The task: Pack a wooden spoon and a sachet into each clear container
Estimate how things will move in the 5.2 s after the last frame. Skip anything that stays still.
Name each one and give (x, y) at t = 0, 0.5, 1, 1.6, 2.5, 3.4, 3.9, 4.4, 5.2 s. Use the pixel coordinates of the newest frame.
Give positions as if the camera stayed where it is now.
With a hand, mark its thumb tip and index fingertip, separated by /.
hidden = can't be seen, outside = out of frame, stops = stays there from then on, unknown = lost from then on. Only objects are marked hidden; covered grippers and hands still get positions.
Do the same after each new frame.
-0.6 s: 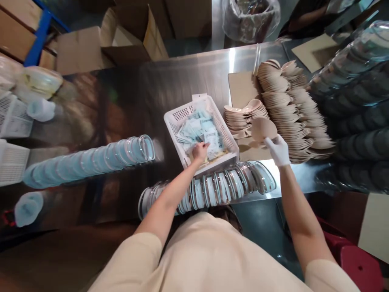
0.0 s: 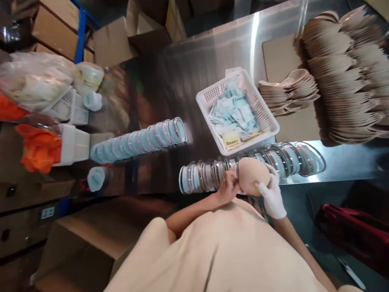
long stack of clear containers: (254, 169) (254, 169) (243, 168) (243, 167) (246, 178) (240, 171) (243, 174) (236, 172) (239, 171)
single clear container: (315, 158) (315, 158) (315, 158) (315, 158) (315, 158) (310, 165) stops
flat brown wooden spoon: (252, 174) (206, 188) hidden hidden hidden hidden hidden hidden hidden
left hand: (244, 181)/(239, 172) (186, 188)/(191, 171) (180, 186)/(190, 165) (183, 186)/(190, 163) (215, 183)/(215, 165) (295, 173)/(295, 148) (288, 179)/(285, 151) (282, 173)/(279, 151) (284, 175)/(280, 152)
right hand: (256, 181)/(259, 173) (205, 188)/(213, 175) (187, 179)/(188, 171) (191, 184)/(191, 175) (306, 187)/(303, 181) (302, 175)/(296, 178) (297, 182)/(291, 180) unknown

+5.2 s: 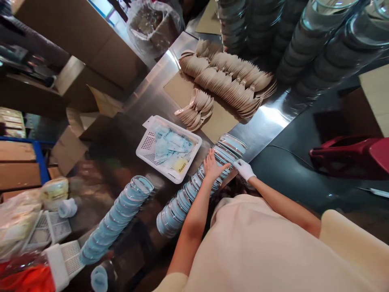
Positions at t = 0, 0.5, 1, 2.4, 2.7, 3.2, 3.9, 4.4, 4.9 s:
left hand: (228, 163)/(214, 148) (228, 162)/(214, 148) (227, 163)/(211, 147) (218, 180)/(205, 162) (216, 179)/(204, 162) (215, 181)/(200, 165) (209, 196)/(205, 176) (207, 194)/(195, 172) (203, 197)/(191, 177)
right hand: (234, 162)/(237, 166) (231, 164)/(232, 169) (227, 157)/(227, 159) (224, 166)/(226, 170) (214, 180)/(218, 182) (215, 181)/(218, 185) (215, 186)/(216, 183) unknown

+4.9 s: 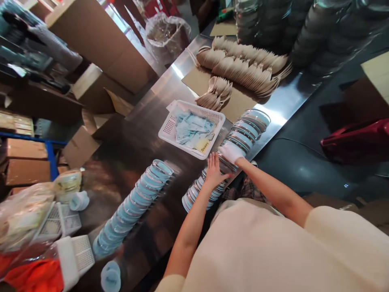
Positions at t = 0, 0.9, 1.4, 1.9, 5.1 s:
left hand: (230, 174)/(216, 154) (225, 176)/(212, 160) (222, 187)/(212, 166) (221, 186)/(212, 166) (209, 210)/(190, 190)
right hand: (224, 150)/(222, 153) (229, 176)/(228, 178) (228, 175)/(227, 174) (222, 184)/(225, 186) (197, 191)/(202, 192)

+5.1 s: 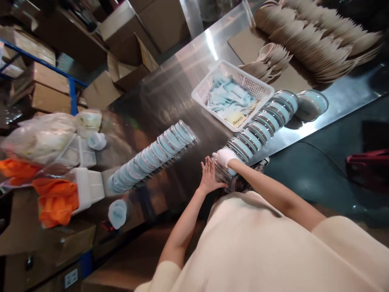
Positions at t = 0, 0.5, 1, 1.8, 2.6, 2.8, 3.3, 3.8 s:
long stack of clear containers: (257, 135) (254, 136) (254, 135) (254, 135) (244, 146) (246, 147) (253, 144) (258, 141)
left hand: (226, 185)/(213, 160) (222, 187)/(214, 168) (223, 188)/(206, 169) (223, 186)/(205, 165) (263, 148)/(252, 132) (259, 154)/(251, 138) (263, 155)/(248, 137) (265, 153)/(247, 136)

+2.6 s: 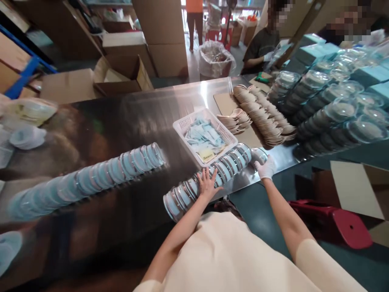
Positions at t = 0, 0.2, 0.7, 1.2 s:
long stack of clear containers: (208, 179) (209, 180) (216, 179) (220, 178)
right hand: (256, 161)/(269, 155) (257, 155)/(266, 150) (254, 157)/(260, 152) (228, 178)/(222, 170)

